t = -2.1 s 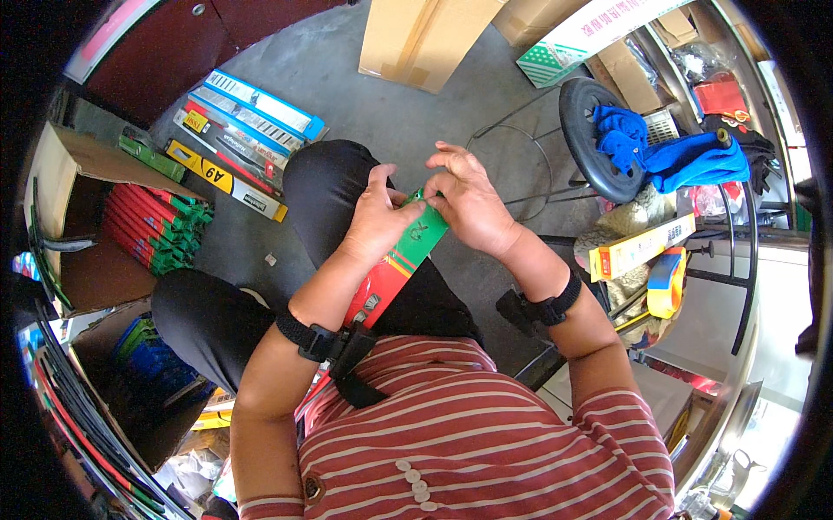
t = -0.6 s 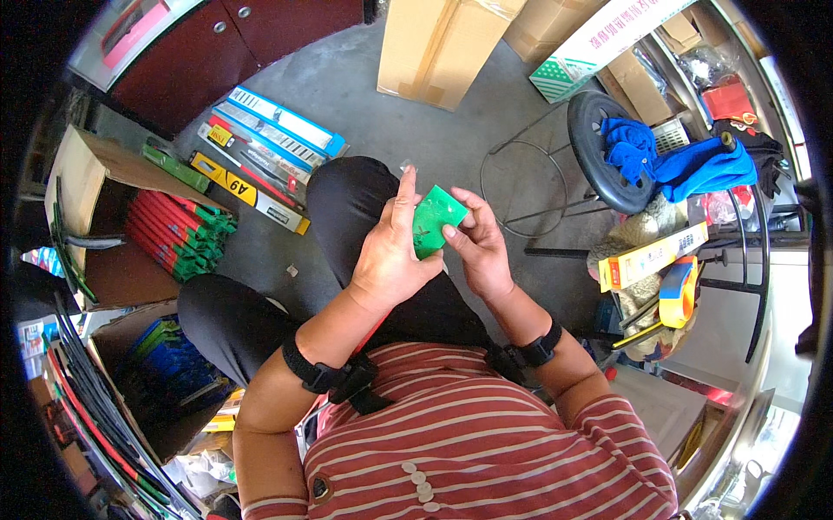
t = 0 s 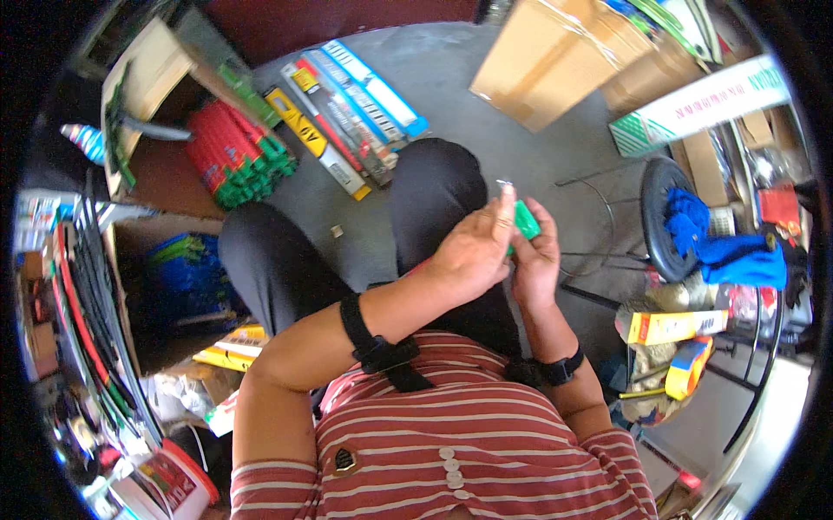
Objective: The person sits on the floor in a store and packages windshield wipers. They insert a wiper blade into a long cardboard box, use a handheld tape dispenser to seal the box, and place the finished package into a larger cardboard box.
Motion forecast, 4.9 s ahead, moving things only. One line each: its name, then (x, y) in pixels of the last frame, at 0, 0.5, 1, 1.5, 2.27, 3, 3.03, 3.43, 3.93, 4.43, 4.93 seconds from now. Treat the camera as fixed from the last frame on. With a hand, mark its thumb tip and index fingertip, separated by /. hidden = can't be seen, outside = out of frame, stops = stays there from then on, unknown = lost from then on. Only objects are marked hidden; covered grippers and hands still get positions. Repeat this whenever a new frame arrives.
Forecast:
red and green wiper box: (419, 269) (356, 313) (355, 317) (332, 293) (343, 256) (419, 216) (417, 215) (371, 252) (376, 246) (378, 211) (393, 252)
left hand: (499, 256)/(502, 184) (432, 302)/(424, 248) (340, 349)/(306, 293) (352, 308)/(358, 262) (209, 236)/(172, 226) (234, 209)/(237, 209) (234, 208)/(238, 205) (215, 192)/(219, 191) (215, 192)/(219, 185) (197, 243)/(193, 189) (240, 342)/(216, 273)
right hand: (511, 229)/(525, 201) (505, 221)/(520, 193) (564, 189)/(578, 164) (473, 293)/(459, 241) (509, 275)/(506, 234) (535, 300)/(504, 312) (537, 302)/(504, 313) (555, 311)/(520, 322) (558, 314)/(524, 322) (537, 249)/(530, 204) (521, 214)/(518, 174)

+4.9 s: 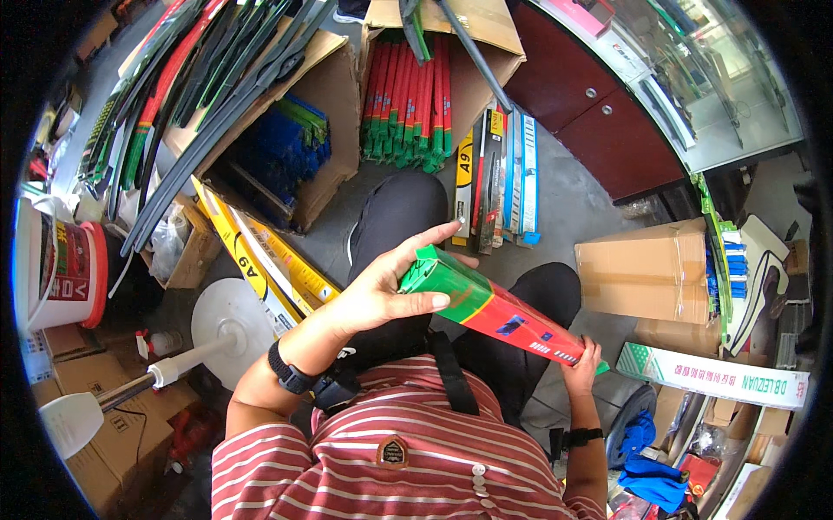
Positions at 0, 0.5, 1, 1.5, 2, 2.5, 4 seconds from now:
red and green wiper box: (514, 322) (483, 343) (454, 335) (457, 329) (457, 329) (455, 327) (530, 326)
left hand: (450, 301)/(460, 225) (420, 315)/(434, 276) (410, 311)/(420, 276) (408, 311)/(422, 282) (408, 297)/(422, 276) (402, 285)/(422, 275) (405, 282)/(413, 272)
right hand: (561, 358)/(584, 335) (505, 325)/(502, 285) (396, 292)/(389, 279) (405, 275)/(400, 274) (407, 269)/(404, 265) (407, 276)/(399, 266) (427, 316)/(413, 270)

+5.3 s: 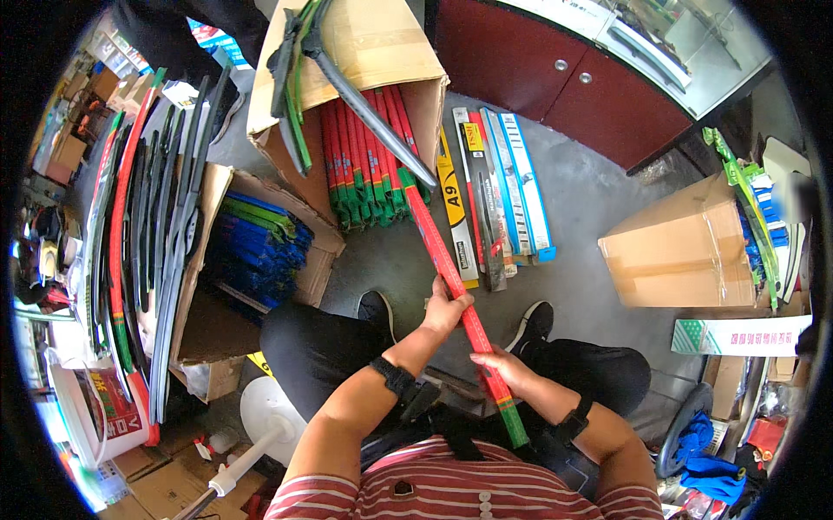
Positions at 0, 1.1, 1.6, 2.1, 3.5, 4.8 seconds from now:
red and green wiper box: (456, 289) (455, 298) (421, 249) (404, 220) (405, 202) hidden
left hand: (471, 297)/(441, 274) (464, 296)/(435, 278) (470, 366)/(436, 342) (449, 352)/(443, 351) (408, 209)/(410, 215) (499, 320)/(505, 303)
right hand: (473, 355)/(472, 355) (467, 352)/(464, 356) (431, 313)/(428, 311) (419, 302)/(430, 289) (529, 359)/(521, 332) (502, 301)/(507, 301)

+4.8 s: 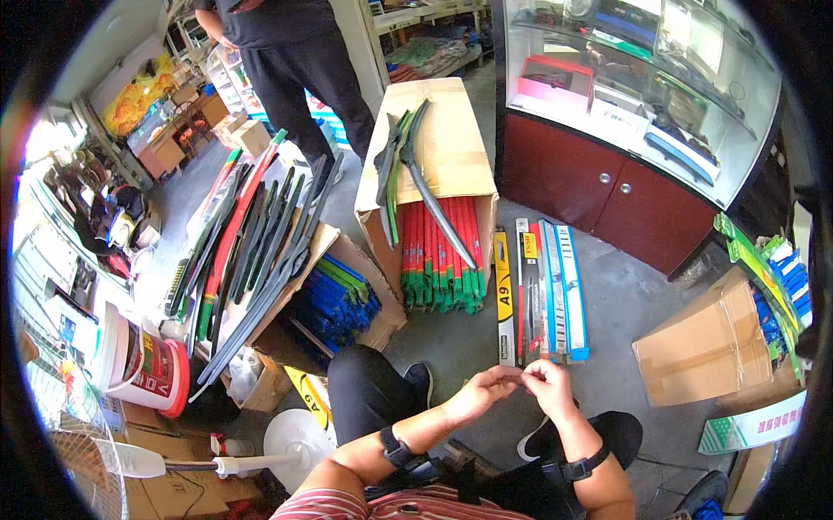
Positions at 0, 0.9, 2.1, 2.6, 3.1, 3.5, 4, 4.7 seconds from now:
left hand: (513, 385)/(521, 375) (457, 411)/(463, 401) (447, 422)/(447, 390) (442, 425)/(448, 393) (439, 427)/(451, 403) (439, 425)/(451, 400) (441, 424)/(450, 399) (387, 407)/(398, 405)
right hand: (521, 376)/(526, 376) (471, 400)/(473, 403) (456, 388)/(457, 387) (461, 394)/(460, 394) (461, 398)/(464, 399) (461, 399)/(457, 398) (463, 394)/(460, 397) (428, 398)/(429, 398)

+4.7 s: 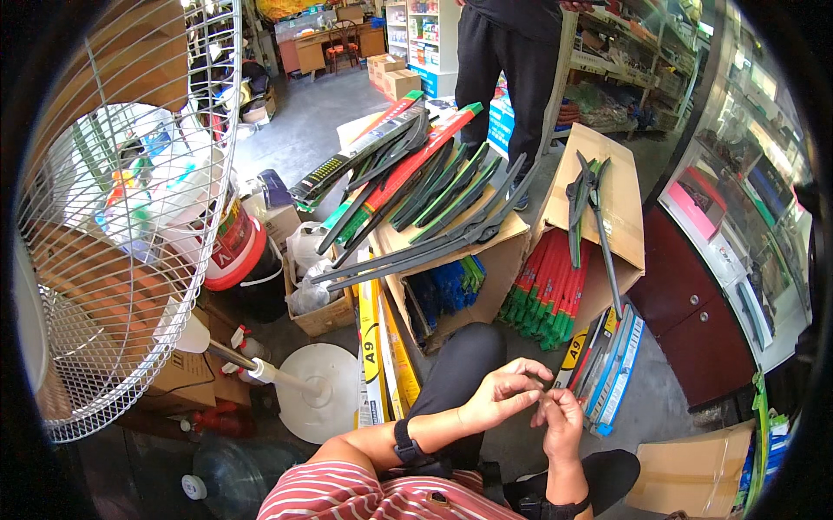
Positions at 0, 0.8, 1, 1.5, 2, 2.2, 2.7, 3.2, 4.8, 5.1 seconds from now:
red and green wiper box: (414, 161) (414, 161) (414, 161) (414, 161) (414, 161) (414, 161) (414, 161) (414, 161) (590, 226) (612, 283)
left hand: (534, 393)/(539, 395) (531, 392)/(532, 396) (519, 376)/(522, 382) (505, 380)/(516, 372) (473, 373)/(470, 369) (422, 324)/(417, 329) (398, 320)/(394, 309) (366, 225)/(372, 203) (559, 416)/(569, 380) (579, 395)/(590, 367)
right hand: (546, 400)/(544, 400) (532, 395)/(527, 392) (528, 392)/(518, 389) (516, 375)/(502, 372) (484, 380)/(469, 371) (480, 392)/(464, 387) (537, 413)/(530, 408) (540, 434)/(536, 427) (530, 409)/(582, 361) (553, 450)/(575, 421)

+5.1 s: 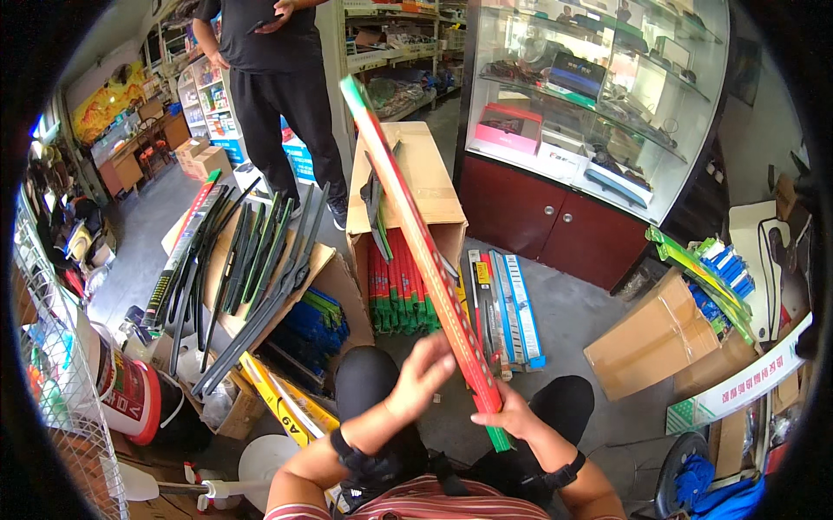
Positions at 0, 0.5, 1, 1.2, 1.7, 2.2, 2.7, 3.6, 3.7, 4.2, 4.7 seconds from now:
red and green wiper box: (427, 253) (447, 332) (372, 291) (340, 257) (333, 236) (434, 261) (431, 252) (436, 249) (434, 247) (433, 251) (434, 255)
curved dark gray wiper blade: hidden hidden hidden hidden (395, 187) (509, 213) (487, 208) (480, 189) (479, 182) (462, 179) (448, 192)
left hand: (451, 364)/(448, 335) (316, 230)/(299, 214) (376, 303)/(373, 273) (406, 340)/(402, 324) (359, 301)/(362, 297) (433, 295)/(443, 299) (429, 300)/(450, 306) (447, 301)/(446, 293) (453, 304)/(445, 296) (454, 302)/(443, 307) (454, 303)/(443, 305)
right hand: (472, 419)/(478, 383) (576, 430)/(594, 400) (506, 425)/(526, 389) (429, 393)/(444, 349) (435, 253)/(439, 238) (525, 312)/(513, 305) (508, 320)/(497, 310) (503, 295)/(496, 288) (503, 291)/(496, 283) (488, 290)/(482, 282) (475, 293)/(472, 298)

